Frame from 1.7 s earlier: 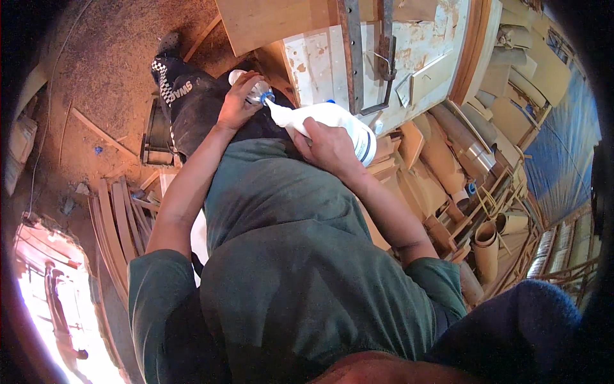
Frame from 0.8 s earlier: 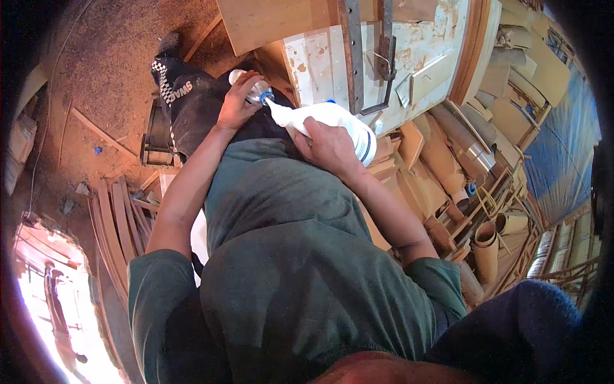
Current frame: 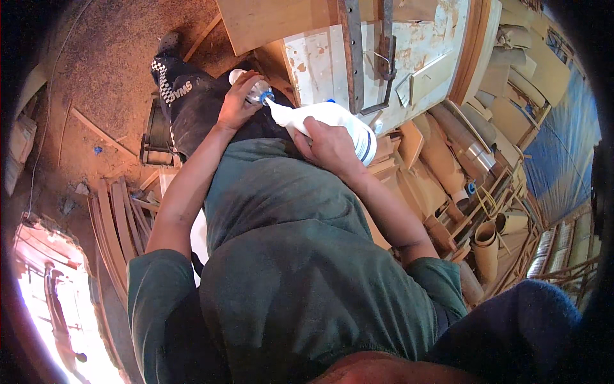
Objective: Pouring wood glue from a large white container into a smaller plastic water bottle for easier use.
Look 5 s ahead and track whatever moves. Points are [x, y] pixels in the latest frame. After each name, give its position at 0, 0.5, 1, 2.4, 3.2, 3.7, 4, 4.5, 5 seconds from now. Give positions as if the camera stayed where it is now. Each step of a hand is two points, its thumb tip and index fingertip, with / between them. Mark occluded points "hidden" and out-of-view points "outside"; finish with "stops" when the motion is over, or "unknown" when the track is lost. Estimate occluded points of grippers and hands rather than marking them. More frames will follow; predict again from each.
large white glue jug: [335, 124] [335, 124] [335, 124] [326, 128] [325, 127] [328, 128] [331, 130] [339, 137] [351, 142]
clear plastic water bottle: [252, 87] [252, 87] [252, 87] [254, 86] [254, 86] [258, 90] [260, 92] [265, 101] [277, 109]
left hand: [259, 103]/[261, 76] [259, 103]/[262, 76] [259, 102]/[261, 76] [265, 102]/[266, 77] [265, 104]/[266, 76] [268, 109]/[270, 81] [270, 113]/[273, 84] [275, 119]/[281, 93] [287, 125]/[295, 100]
right hand: [297, 135]/[311, 132] [297, 134]/[311, 132] [297, 134]/[311, 133] [301, 133]/[312, 129] [303, 132]/[315, 128] [301, 131]/[315, 135] [307, 134]/[320, 140] [315, 144]/[327, 151] [334, 153]/[342, 158]

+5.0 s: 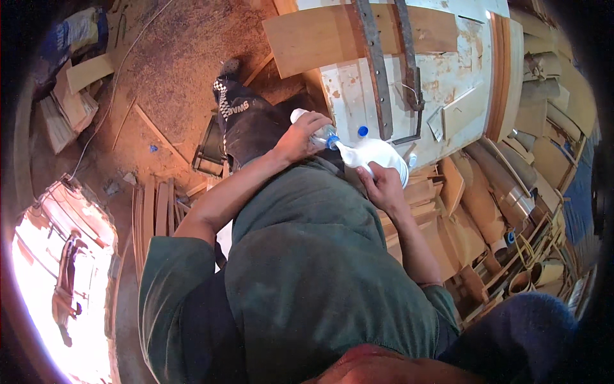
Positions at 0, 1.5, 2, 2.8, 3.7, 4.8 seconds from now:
large white glue jug: [376, 161] [384, 172] [389, 174] [390, 178] [385, 175] [413, 193]
clear plastic water bottle: [315, 130] [343, 143] [350, 145] [356, 147] [364, 139] [328, 130]
left hand: [323, 144]/[331, 122] [343, 162]/[363, 136] [349, 163]/[373, 140] [356, 161]/[378, 143] [360, 157]/[387, 140] [323, 146]/[337, 123]
right hand: [360, 169]/[368, 177] [381, 185]/[382, 191] [391, 188]/[389, 193] [396, 193]/[392, 195] [393, 190]/[388, 191] [444, 224]/[432, 222]

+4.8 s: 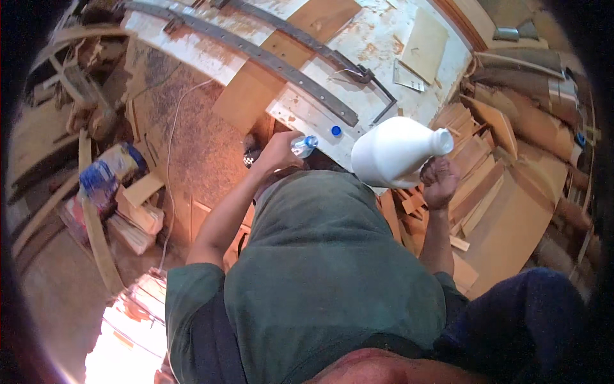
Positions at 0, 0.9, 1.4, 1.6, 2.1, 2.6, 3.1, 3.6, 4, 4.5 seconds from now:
large white glue jug: [394, 152] [428, 93] [430, 97] [434, 99] stops
clear plastic water bottle: [297, 149] [288, 142] [293, 130] [289, 121] [293, 130] [296, 161] [297, 143] [305, 129] [322, 136] [309, 152]
left hand: [301, 162]/[303, 139] [309, 148]/[297, 108] [316, 131]/[301, 99] [319, 127]/[297, 97] [318, 134]/[294, 98] [315, 169]/[312, 132] [313, 161]/[312, 112] [311, 142]/[315, 92] [329, 146]/[328, 105] [319, 159]/[307, 120]
right hand: [440, 159]/[429, 167] [463, 97]/[456, 93] [460, 104]/[457, 102] [457, 111]/[468, 116] [278, 168]/[384, 63] [328, 159]/[384, 56] [444, 196]/[447, 160] [394, 187]/[389, 187] [400, 151]/[401, 151] [410, 143]/[416, 135]

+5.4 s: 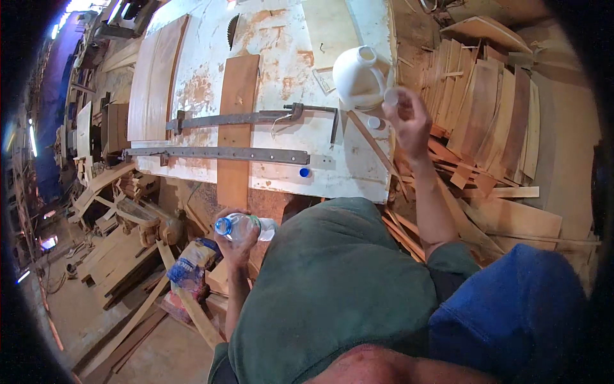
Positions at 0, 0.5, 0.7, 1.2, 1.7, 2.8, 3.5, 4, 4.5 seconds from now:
white screw cap: [373, 123] [373, 123] [373, 123] [373, 123] [377, 122] [371, 54] [364, 50] [366, 53] [370, 53]
translucent round inner plug: [391, 97] [368, 55] [370, 54] [368, 55] [368, 55] hidden hidden hidden hidden
right hand: [384, 104]/[394, 89] [367, 63]/[375, 47] [365, 64]/[376, 47] [397, 65]/[411, 52] [374, 126]/[378, 111] [383, 63]/[375, 51] [382, 55]/[365, 46] [380, 61]/[375, 50] [381, 63]/[384, 55]

